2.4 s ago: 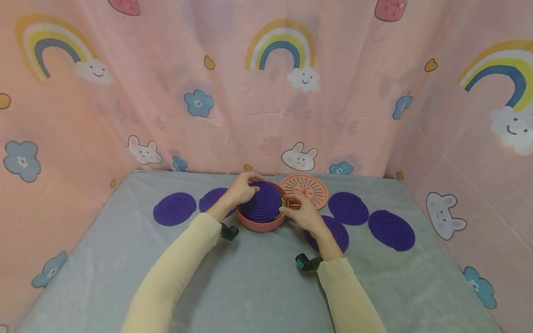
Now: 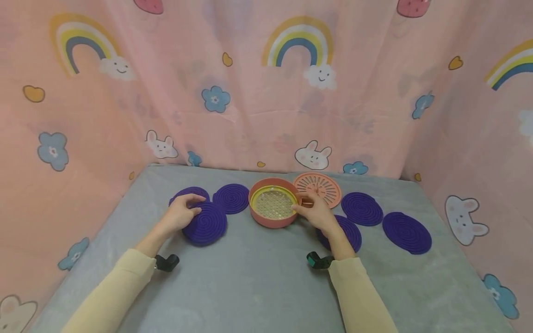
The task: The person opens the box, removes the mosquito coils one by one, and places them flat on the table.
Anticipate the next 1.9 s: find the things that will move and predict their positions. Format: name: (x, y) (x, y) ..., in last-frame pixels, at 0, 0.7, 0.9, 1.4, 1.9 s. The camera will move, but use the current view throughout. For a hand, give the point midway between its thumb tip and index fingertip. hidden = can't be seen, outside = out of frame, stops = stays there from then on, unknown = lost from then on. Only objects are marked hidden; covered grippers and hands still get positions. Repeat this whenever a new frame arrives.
purple mosquito coil: (204, 223) (201, 226) (200, 227) (199, 233) (199, 233)

